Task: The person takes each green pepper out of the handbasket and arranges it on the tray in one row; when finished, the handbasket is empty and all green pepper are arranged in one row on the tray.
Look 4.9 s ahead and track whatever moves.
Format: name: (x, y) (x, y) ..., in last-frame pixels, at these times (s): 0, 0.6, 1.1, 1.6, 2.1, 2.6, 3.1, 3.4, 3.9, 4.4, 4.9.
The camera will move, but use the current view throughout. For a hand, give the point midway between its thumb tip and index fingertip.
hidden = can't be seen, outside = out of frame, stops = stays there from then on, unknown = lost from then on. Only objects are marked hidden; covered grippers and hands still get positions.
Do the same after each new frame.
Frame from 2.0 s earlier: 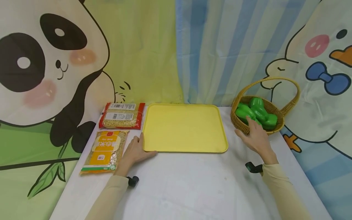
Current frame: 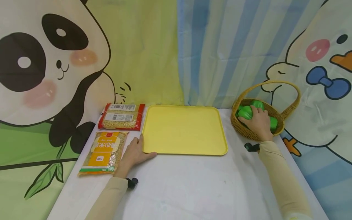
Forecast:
green bell pepper: (246, 113) (244, 114) (228, 120) (213, 122) (202, 124) (194, 123) (172, 120) (161, 120) (149, 121) stops
right hand: (245, 112) (244, 112) (229, 118) (214, 121) (203, 124) (193, 123) (173, 120) (161, 120) (150, 121) (148, 121) (160, 122)

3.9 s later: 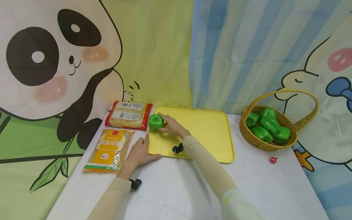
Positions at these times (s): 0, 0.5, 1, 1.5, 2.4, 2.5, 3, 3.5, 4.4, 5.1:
green bell pepper: (269, 125) (269, 125) (269, 125) (269, 125) (269, 125) (269, 125) (270, 124) (269, 123) (278, 121) (268, 123)
right hand: (156, 122) (154, 122) (167, 124) (191, 128) (259, 120) (264, 120) (269, 121) (269, 121) (279, 120) (271, 122)

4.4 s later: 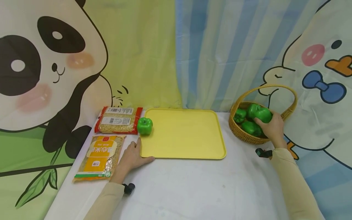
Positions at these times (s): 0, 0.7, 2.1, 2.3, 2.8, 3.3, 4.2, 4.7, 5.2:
green bell pepper: (263, 115) (253, 118) (200, 130) (196, 129) (184, 126) (171, 125) (160, 125) stops
right hand: (263, 114) (256, 116) (202, 131) (198, 130) (187, 126) (173, 125) (161, 125) (167, 125) (190, 124)

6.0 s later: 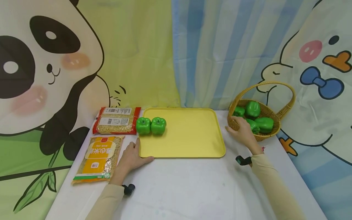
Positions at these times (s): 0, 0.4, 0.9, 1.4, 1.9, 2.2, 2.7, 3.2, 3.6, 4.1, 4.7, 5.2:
green bell pepper: (252, 126) (252, 126) (249, 125) (249, 124) (250, 123) (252, 122) (253, 119) (248, 119) (235, 121) (218, 125) (209, 129) (206, 129)
right hand: (228, 122) (247, 121) (252, 124) (251, 124) (253, 122) (255, 120) (255, 117) (250, 115) (236, 119) (215, 120) (204, 124) (201, 125)

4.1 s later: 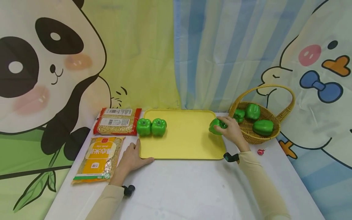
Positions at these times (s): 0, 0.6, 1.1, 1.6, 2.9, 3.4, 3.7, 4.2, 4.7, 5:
green bell pepper: (218, 126) (209, 131) (206, 131) (200, 130) (175, 127) stops
right hand: (215, 122) (204, 126) (202, 126) (195, 127) (169, 126) (167, 126) (167, 126) (171, 126) (194, 124) (218, 120)

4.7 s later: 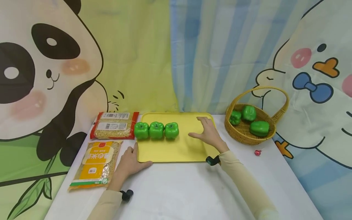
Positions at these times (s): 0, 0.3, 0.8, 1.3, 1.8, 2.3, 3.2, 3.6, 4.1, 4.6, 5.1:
right hand: (192, 126) (215, 122) (250, 120) (262, 125) (267, 127) (264, 128) (263, 128) (262, 128) (262, 128) (266, 126) (264, 119)

